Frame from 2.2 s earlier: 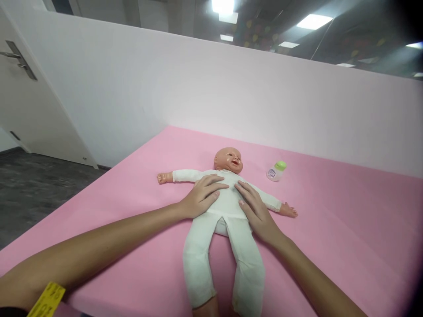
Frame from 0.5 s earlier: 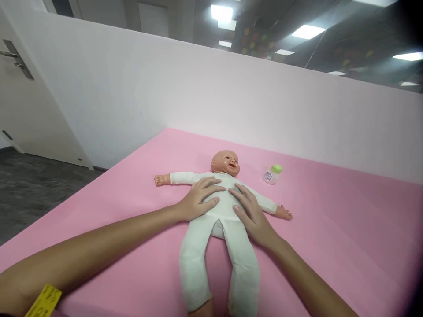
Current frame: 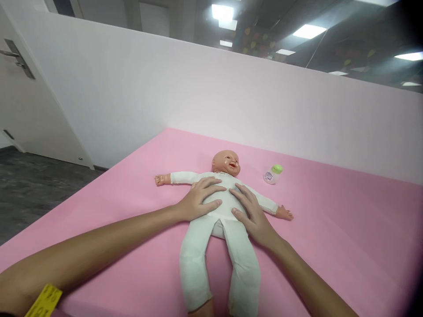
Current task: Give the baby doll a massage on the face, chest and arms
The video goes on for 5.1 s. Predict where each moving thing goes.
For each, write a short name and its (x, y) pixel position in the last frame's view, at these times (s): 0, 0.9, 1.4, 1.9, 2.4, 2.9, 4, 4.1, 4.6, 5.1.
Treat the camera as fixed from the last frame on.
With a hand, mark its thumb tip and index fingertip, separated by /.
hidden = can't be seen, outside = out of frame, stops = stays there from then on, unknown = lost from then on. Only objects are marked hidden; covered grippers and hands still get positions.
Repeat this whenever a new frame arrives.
left hand: (221, 202)/(228, 190) (220, 200)/(227, 190) (220, 201)/(228, 190) (220, 199)/(228, 190) (222, 204)/(227, 192) (222, 204)/(225, 192) (221, 202)/(228, 189) (221, 200)/(228, 188) (217, 197)/(225, 182) (216, 195)/(224, 182)

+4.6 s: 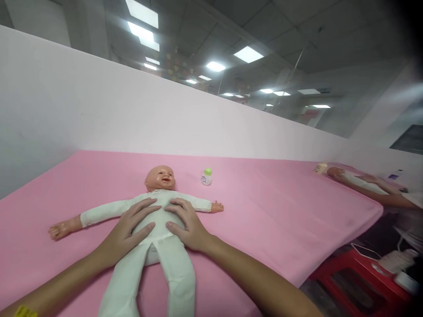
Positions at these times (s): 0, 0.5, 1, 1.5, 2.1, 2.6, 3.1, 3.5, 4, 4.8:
left hand: (151, 225)/(159, 205) (150, 223)/(158, 205) (149, 222)/(156, 205) (149, 224)/(154, 209) (150, 223)/(154, 211) (149, 223)/(152, 212) (149, 221)/(152, 214) (148, 220)/(133, 233) (146, 221)/(124, 239) (139, 226)/(118, 247)
right hand: (166, 226)/(164, 210) (166, 224)/(163, 208) (165, 219)/(162, 204) (166, 219)/(162, 205) (168, 220)/(164, 207) (172, 220)/(167, 209) (183, 205)/(187, 222) (197, 195)/(193, 208) (200, 197)/(199, 206) (207, 200)/(207, 214)

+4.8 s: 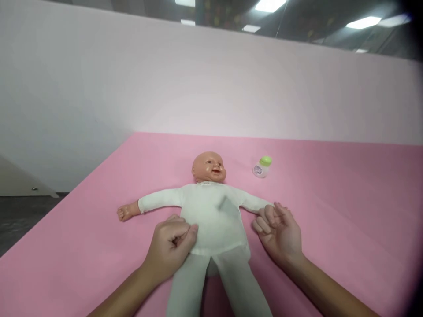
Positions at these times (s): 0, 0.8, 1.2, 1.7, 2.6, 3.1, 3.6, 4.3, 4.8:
left hand: (192, 225)/(173, 246) (195, 224)/(174, 247) (194, 221)/(174, 243) (195, 221)/(184, 235) (204, 232)/(205, 205) (201, 228)/(206, 211) (206, 228)/(208, 203) stops
right hand: (273, 202)/(276, 224) (283, 204)/(291, 230) (277, 206)/(287, 232) (236, 227)/(231, 211) (220, 227)/(215, 207) (219, 234)/(215, 208) (219, 230)/(216, 205) stops

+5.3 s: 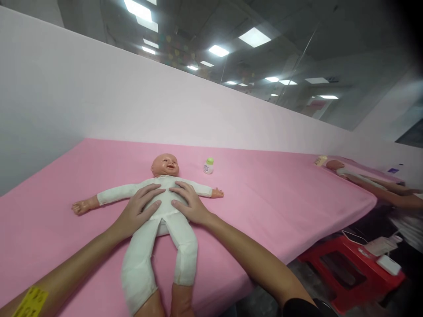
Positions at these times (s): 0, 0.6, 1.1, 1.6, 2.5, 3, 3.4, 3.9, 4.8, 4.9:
left hand: (160, 202)/(165, 190) (155, 200)/(164, 192) (156, 201)/(165, 192) (156, 201)/(164, 192) (158, 206)/(165, 194) (159, 208)/(165, 195) (155, 204)/(165, 195) (162, 212)/(165, 194) (160, 210)/(165, 195) (160, 209)/(165, 195)

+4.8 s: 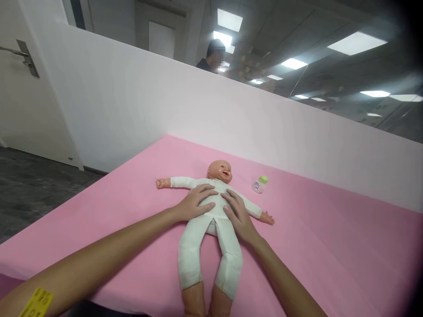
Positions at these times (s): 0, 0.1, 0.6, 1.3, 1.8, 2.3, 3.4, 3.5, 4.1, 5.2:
left hand: (215, 205)/(220, 194) (214, 204)/(220, 194) (214, 203)/(220, 194) (213, 203)/(220, 194) (214, 203)/(220, 194) (211, 198)/(218, 193) (214, 203)/(219, 192) (213, 201)/(218, 194) (215, 201)/(218, 193) (210, 198)/(219, 189)

